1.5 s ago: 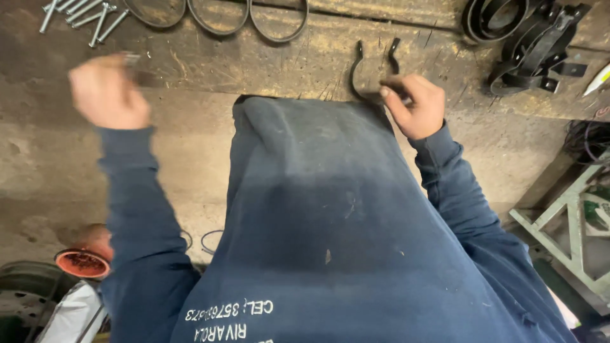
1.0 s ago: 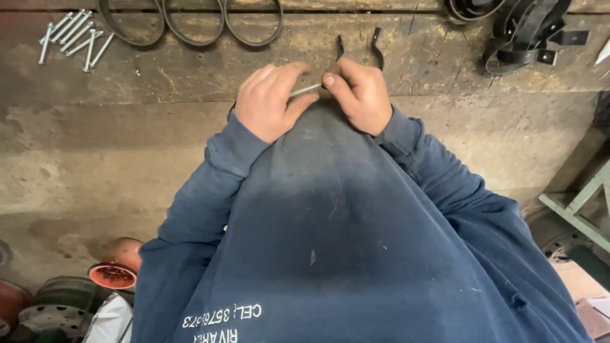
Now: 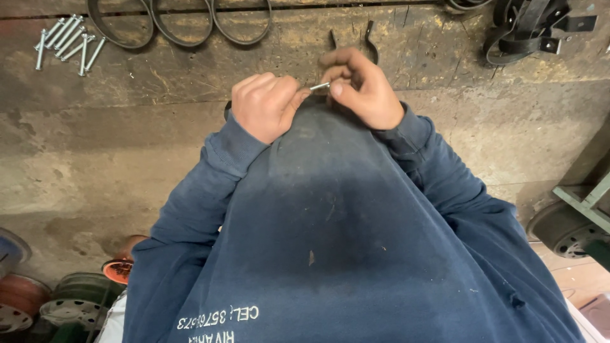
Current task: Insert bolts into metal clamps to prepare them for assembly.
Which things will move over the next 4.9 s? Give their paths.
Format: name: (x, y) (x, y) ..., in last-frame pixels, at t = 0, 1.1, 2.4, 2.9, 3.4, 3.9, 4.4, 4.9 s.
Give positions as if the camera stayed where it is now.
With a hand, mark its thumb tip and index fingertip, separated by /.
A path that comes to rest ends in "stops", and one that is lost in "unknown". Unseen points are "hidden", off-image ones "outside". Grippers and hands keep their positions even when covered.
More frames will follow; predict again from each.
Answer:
black metal ring clamp: (354, 55) (338, 64) (318, 78) (317, 79) (317, 78) (313, 80) (314, 80) (324, 74)
long silver bolt: (317, 87) (309, 44) (317, 51) (319, 53) (319, 52) (320, 55) stops
left hand: (308, 92)/(287, 99) (304, 47)/(298, 43) (314, 54)/(311, 58) (315, 56)/(311, 61) (315, 55)/(311, 54) (318, 55)/(315, 54) (316, 51)/(326, 41) (309, 67)/(326, 37)
right hand: (329, 85)/(324, 69) (357, 49)/(364, 39) (335, 62)/(337, 51) (333, 66)/(335, 56) (335, 65)/(337, 53) (331, 67)/(333, 55) (336, 70)/(336, 52) (369, 50)/(362, 37)

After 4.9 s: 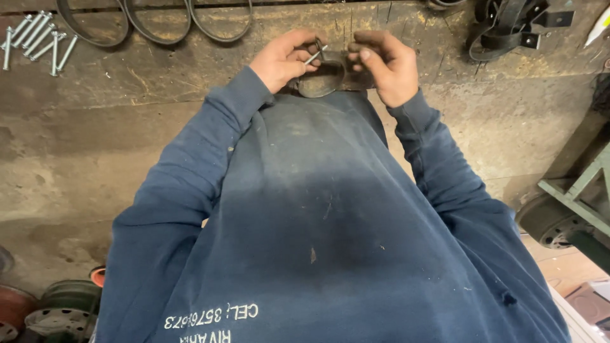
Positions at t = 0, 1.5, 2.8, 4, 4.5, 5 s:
left hand: (305, 66)/(321, 36) (309, 65)/(322, 43) (311, 70)/(322, 58) (291, 71)/(295, 59) (295, 72)/(295, 49) (297, 76)/(302, 56)
right hand: (365, 49)/(359, 35) (340, 54)/(340, 43) (363, 56)/(344, 48) (344, 53)/(344, 40) stops

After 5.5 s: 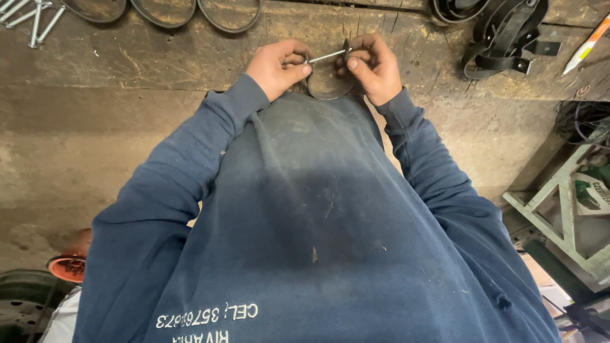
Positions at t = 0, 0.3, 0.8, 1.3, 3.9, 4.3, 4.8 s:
black metal ring clamp: (331, 77) (328, 72) (312, 25) (302, 15) (284, 13) stops
black metal ring clamp: hidden hidden hidden hidden hidden (343, 72) (327, 65)
long silver bolt: hidden hidden hidden hidden (287, 78) (309, 71) (318, 83)
left hand: (307, 70)/(308, 52) (300, 65)/(303, 40) (285, 60)/(287, 28) (280, 49)/(282, 31) (284, 85)/(291, 82) (293, 78)/(297, 67) (304, 84)/(310, 79)
right hand: (351, 59)/(352, 45) (351, 54)/(353, 48) (323, 50)/(340, 1) (306, 45)/(326, 8) (497, 17)/(479, 31) (377, 62)/(370, 64) (337, 84)/(339, 70)

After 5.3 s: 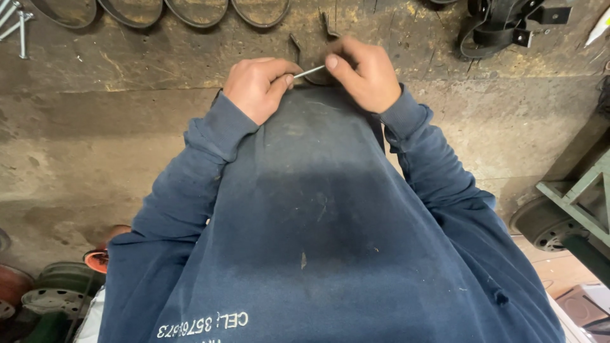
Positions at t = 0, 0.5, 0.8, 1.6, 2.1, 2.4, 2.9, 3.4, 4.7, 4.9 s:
long silver bolt: (308, 72) (308, 82) (307, 75) (279, 56) (278, 56) (278, 54) (298, 46) (313, 35) stops
left hand: (290, 77)/(296, 71) (292, 85)/(304, 84) (288, 82)/(300, 81) (265, 63)/(265, 58) (265, 62)/(262, 57) (264, 60)/(263, 54) (292, 53)/(287, 32) (305, 47)/(298, 35) (301, 51)/(302, 42) (301, 49)/(302, 41)
right hand: (324, 65)/(327, 51) (328, 75)/(327, 68) (342, 65)/(343, 59) (338, 52)/(347, 40) (336, 53)/(347, 40) (337, 52)/(348, 41) (333, 52)/(346, 42) stops

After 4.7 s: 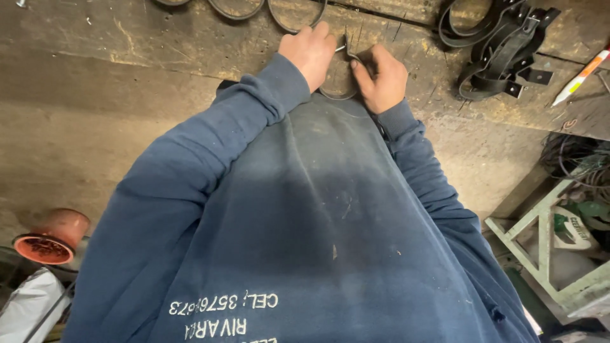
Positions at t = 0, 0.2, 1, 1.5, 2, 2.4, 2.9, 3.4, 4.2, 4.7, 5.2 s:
black metal ring clamp: (338, 74) (339, 75) (335, 80) (339, 83) (342, 84) (342, 86) (342, 86) (344, 84) (343, 89) stops
long silver bolt: (339, 48) (340, 47) (337, 51) (344, 58) (353, 64) (353, 68) (352, 69) (353, 65) (352, 73) stops
left hand: (323, 58)/(325, 49) (322, 56)/(325, 49) (332, 58)/(326, 51) (334, 64)/(329, 58) (334, 65)/(341, 59) (333, 68)/(344, 62) (332, 69)/(343, 63) (332, 68)/(343, 62) (332, 73)/(346, 65) (333, 74)/(347, 66) (335, 74)/(344, 70)
right hand: (354, 62)/(363, 61) (355, 62)/(366, 60) (385, 65)/(376, 53) (361, 60)/(360, 52) (364, 70)/(368, 60) (362, 74)/(364, 67) (365, 68)/(360, 65) (367, 66)/(368, 63) (365, 80)/(369, 72) (365, 81)/(371, 70) (368, 85)/(368, 72)

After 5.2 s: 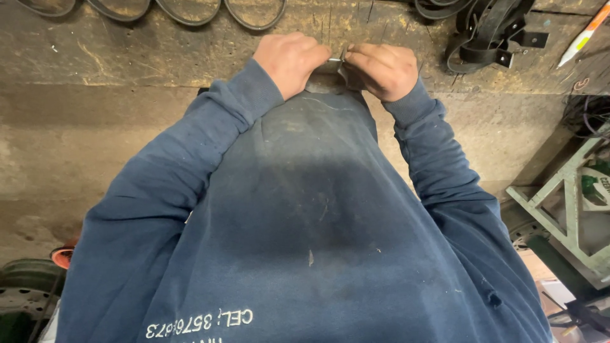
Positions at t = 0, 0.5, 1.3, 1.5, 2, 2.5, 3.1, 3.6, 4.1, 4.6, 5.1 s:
black metal ring clamp: (327, 77) (328, 79) (329, 78) (330, 80) (330, 80) (329, 79) (329, 78) (332, 75) (332, 76) (331, 74) (332, 46)
long silver bolt: (335, 60) (336, 62) (337, 62) (338, 65) (338, 65) (336, 63) (336, 61) (339, 53) (338, 54) (337, 52) (332, 14)
left hand: (315, 61)/(324, 55) (318, 64)/(324, 58) (321, 65)/(323, 61) (322, 64)/(321, 62) (321, 64)/(322, 62) (321, 66)/(319, 63) (326, 65)/(328, 56) (313, 54)/(311, 49) (312, 57)/(312, 49) (311, 54)/(313, 55) (305, 56)/(303, 31)
right hand: (352, 67)/(349, 54) (354, 67)/(355, 54) (346, 72)/(355, 58) (351, 69)/(353, 59) (355, 84)/(355, 55) (345, 84)/(357, 54) (354, 58)/(338, 58) (370, 51)/(352, 50) (371, 52)/(352, 53) (370, 50)/(353, 50) (348, 22)/(358, 2)

